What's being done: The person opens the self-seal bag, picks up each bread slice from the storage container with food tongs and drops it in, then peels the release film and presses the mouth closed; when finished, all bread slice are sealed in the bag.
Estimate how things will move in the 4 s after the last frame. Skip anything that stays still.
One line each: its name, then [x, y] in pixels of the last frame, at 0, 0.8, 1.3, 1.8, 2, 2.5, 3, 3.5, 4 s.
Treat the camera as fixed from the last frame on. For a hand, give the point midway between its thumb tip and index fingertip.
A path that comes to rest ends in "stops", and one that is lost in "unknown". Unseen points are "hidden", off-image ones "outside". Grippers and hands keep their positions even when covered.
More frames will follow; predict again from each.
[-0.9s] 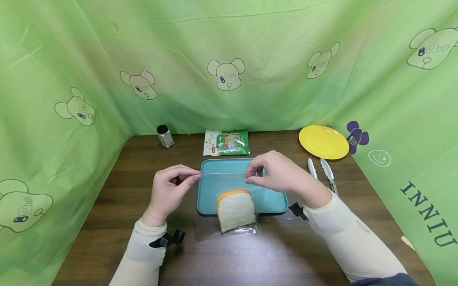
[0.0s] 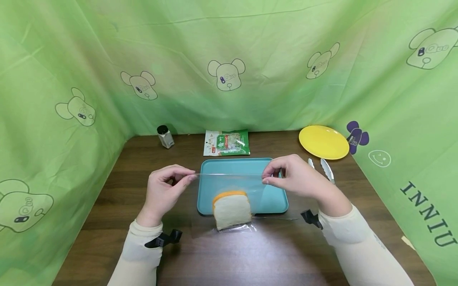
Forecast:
clear self-seal bag with bread slices: [227, 203] [192, 211] [173, 210] [170, 202] [169, 200] [168, 194] [168, 192] stops
left hand: [195, 177] [154, 182] [137, 175] [141, 165] [144, 162] [146, 160] [148, 159] [152, 158] [153, 159]
right hand: [267, 184] [231, 197] [206, 191] [198, 175] [197, 173] [197, 167] [195, 167] [198, 165] [201, 161]

